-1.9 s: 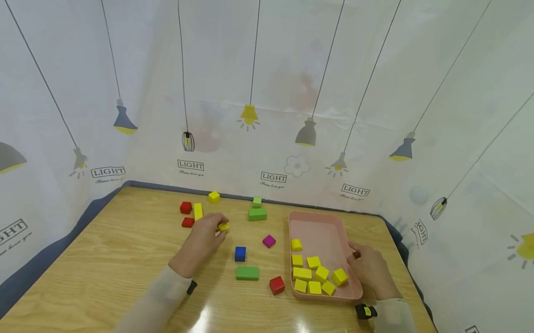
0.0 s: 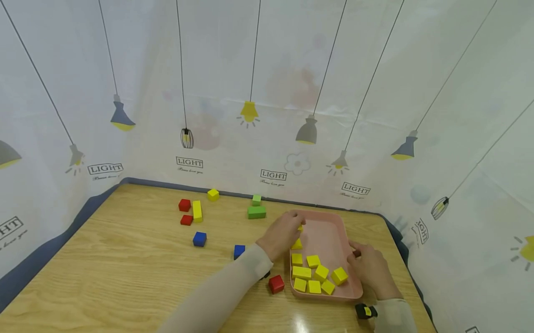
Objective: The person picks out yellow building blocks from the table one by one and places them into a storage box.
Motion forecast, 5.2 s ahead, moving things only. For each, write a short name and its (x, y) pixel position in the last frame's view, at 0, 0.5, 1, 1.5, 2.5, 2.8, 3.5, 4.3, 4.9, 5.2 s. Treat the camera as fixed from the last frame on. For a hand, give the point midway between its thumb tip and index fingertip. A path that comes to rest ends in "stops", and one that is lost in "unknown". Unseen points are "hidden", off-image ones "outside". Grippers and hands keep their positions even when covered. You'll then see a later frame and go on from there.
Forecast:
small yellow cube block: (213, 194) (213, 194) (213, 194) (213, 194) (220, 207) (223, 210) (225, 221) (232, 228) (244, 230) (252, 229)
left hand: (301, 225) (297, 222) (273, 214) (236, 202) (226, 203) (226, 209) (231, 221) (239, 228) (250, 230) (258, 230)

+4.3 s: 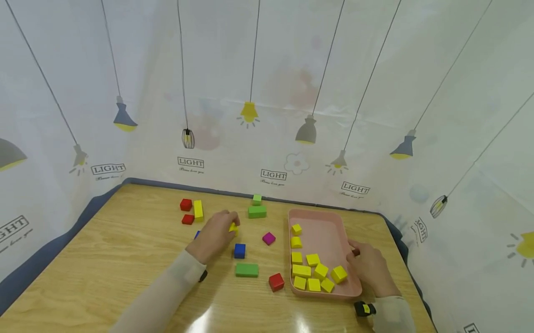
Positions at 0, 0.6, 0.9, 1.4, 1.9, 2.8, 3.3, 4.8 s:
small yellow cube block: (233, 227) (244, 229) (252, 228) (269, 230) (287, 233) (312, 241) stops
left hand: (240, 227) (251, 229) (258, 229) (274, 230) (291, 233) (314, 239) (310, 237) (255, 211)

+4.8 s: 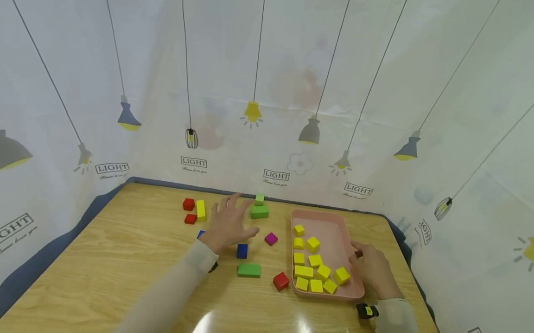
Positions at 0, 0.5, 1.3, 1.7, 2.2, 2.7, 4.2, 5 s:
long yellow rectangular block: (201, 210) hidden hidden (204, 218) (205, 218) (209, 218) (262, 227) (310, 241)
left hand: (257, 212) (231, 209) (213, 211) (211, 215) (214, 218) (218, 215) (269, 225) (313, 238)

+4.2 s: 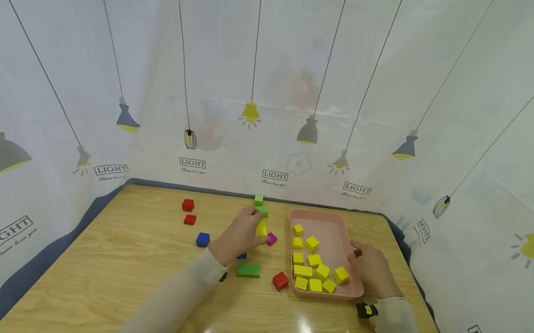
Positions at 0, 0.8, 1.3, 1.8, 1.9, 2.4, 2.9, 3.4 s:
long yellow rectangular block: (261, 228) (309, 241) (330, 252) (335, 255) (336, 254) (332, 257) stops
left hand: (268, 225) (312, 238) (332, 247) (337, 250) (338, 250) (335, 251) (323, 248) (291, 238)

